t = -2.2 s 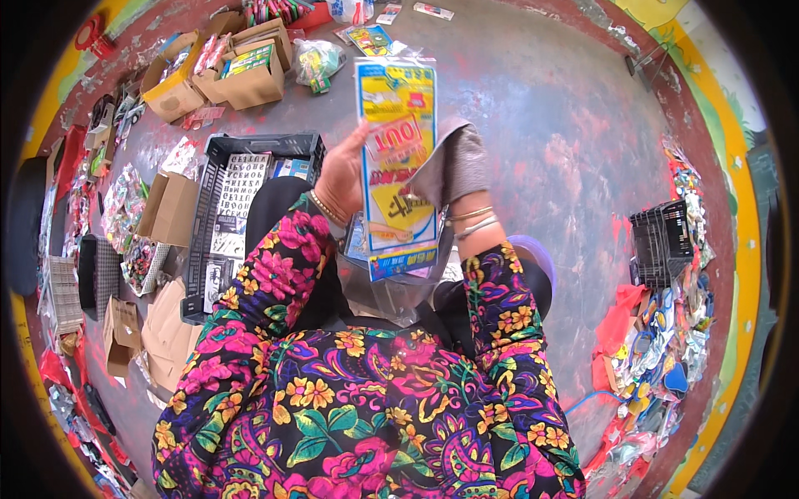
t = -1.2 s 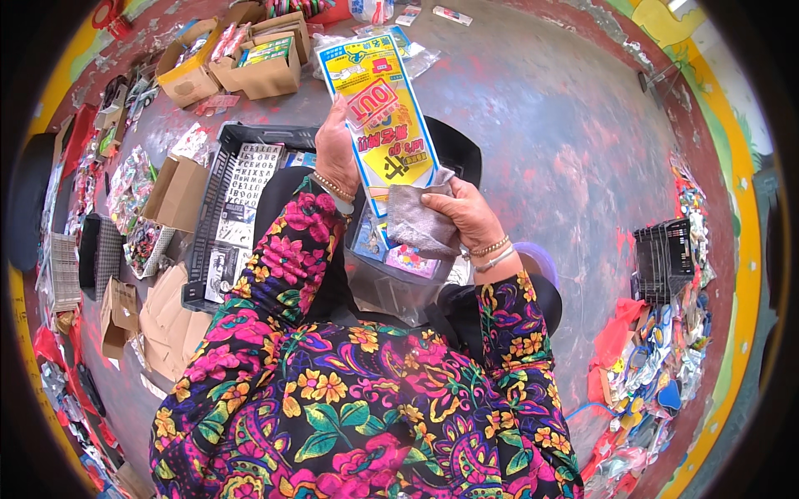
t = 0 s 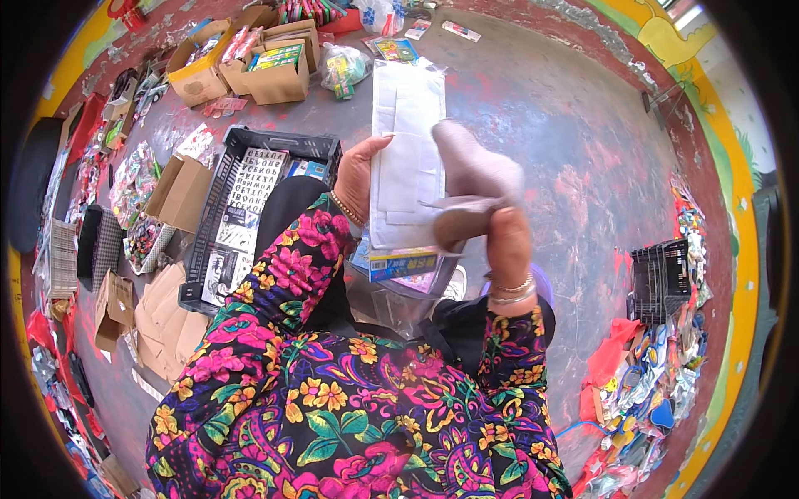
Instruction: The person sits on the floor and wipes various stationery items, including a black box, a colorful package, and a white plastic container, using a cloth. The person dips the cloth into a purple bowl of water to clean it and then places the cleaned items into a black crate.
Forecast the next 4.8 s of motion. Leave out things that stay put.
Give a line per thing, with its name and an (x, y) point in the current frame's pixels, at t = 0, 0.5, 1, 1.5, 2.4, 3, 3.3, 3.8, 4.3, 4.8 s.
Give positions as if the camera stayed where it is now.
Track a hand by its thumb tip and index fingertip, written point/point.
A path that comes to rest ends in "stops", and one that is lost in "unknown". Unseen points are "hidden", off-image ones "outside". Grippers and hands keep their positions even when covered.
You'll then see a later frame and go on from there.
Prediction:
yellow and blue plastic package with white back: (407, 165) (426, 247) (425, 187) (438, 193) (447, 193) (466, 182) (462, 182) (465, 177) (464, 178) (437, 179)
grey wiping cloth: (472, 185) (463, 170) (475, 209) (494, 182) hidden hidden hidden hidden hidden hidden
left hand: (384, 137)/(411, 137) (431, 179)/(459, 191) (399, 159)/(426, 166) (413, 162)/(434, 170) (405, 143)/(436, 154) (440, 183)/(449, 188) (440, 186)/(447, 194) (439, 185)/(448, 195) (441, 191)/(448, 197) (420, 161)/(431, 170)
right hand: (485, 214)/(474, 195) (441, 178)/(460, 157) (479, 180)/(472, 180) (486, 179)/(487, 165) (473, 179)/(467, 177) (494, 180)/(492, 183) (489, 177)/(483, 183) (496, 173)/(486, 175) (483, 179)/(479, 173) (465, 197)/(458, 187)

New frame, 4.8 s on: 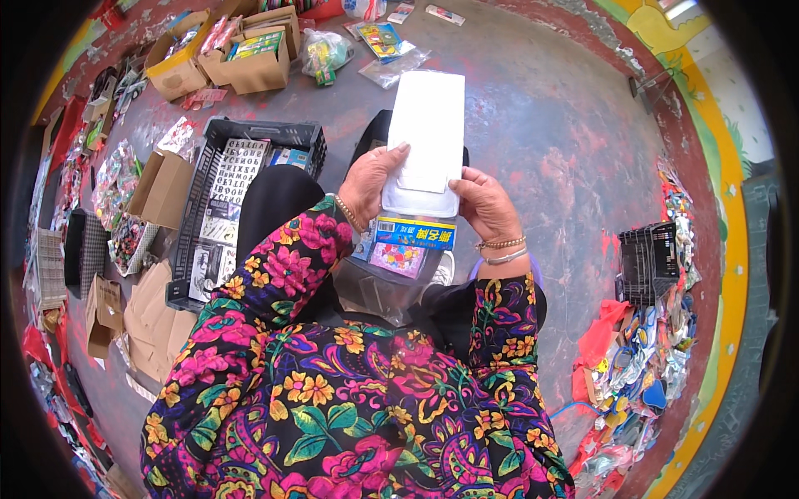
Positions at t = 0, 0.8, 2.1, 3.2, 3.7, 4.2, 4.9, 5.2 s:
yellow and blue plastic package with white back: (423, 162) (446, 184) (481, 193) (395, 122) (409, 125) (382, 124) (369, 102) (350, 108)
grey wiping cloth: hidden hidden (427, 197) (220, 213) (244, 252) stops
left hand: (405, 145)/(417, 153) (426, 163)/(431, 176) (439, 199)/(454, 169) (173, 193)/(185, 160) (234, 222)/(231, 217) (366, 170)/(397, 158) (367, 184)/(383, 171) (345, 166)/(371, 150)
right hand: (452, 181)/(445, 171) (474, 171)/(467, 183) (499, 167)/(500, 174) (483, 182)/(472, 176) (479, 176)/(470, 167) (395, 225)/(385, 196) (383, 223)/(380, 210) (380, 229)/(378, 227)

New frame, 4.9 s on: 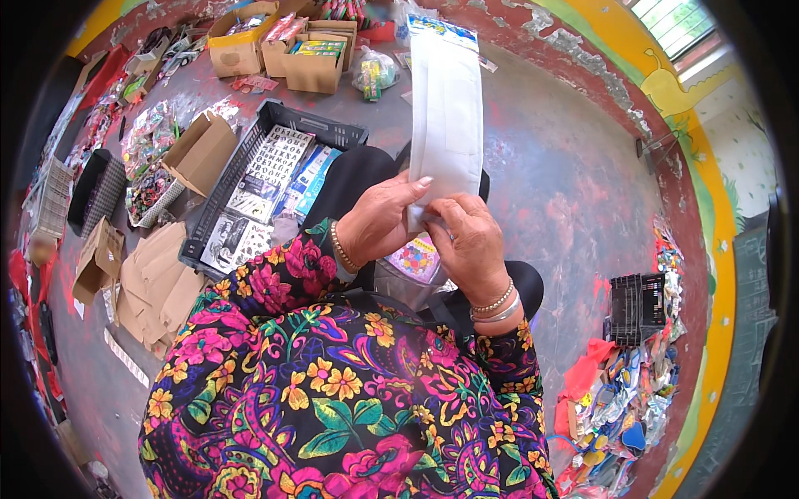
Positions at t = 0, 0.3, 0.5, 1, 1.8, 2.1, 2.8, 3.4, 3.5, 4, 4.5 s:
yellow and blue plastic package with white back: (446, 119) (429, 119) (398, 129) (386, 109) (378, 157) (379, 156) (335, 184) (334, 189) stops
small gold bead: hidden hidden hidden hidden hidden hidden (413, 208) (417, 217) (420, 218) (423, 215) (456, 223)
left hand: (429, 187)/(443, 179) (411, 168)/(433, 160) (392, 154)/(413, 143) (393, 158)/(410, 139) (366, 156)/(384, 147) (357, 153)/(377, 144) (310, 177)/(328, 169) (310, 185)/(325, 176) stops
right hand: (436, 223)/(437, 211) (435, 227)/(435, 224) (429, 243)/(420, 228) (458, 194)/(450, 182) (459, 205)/(470, 212) (461, 201)/(458, 196) (430, 223)/(431, 206) (412, 222)/(418, 208) (411, 223)/(416, 210) (423, 223)/(427, 212) (473, 220)/(447, 219)

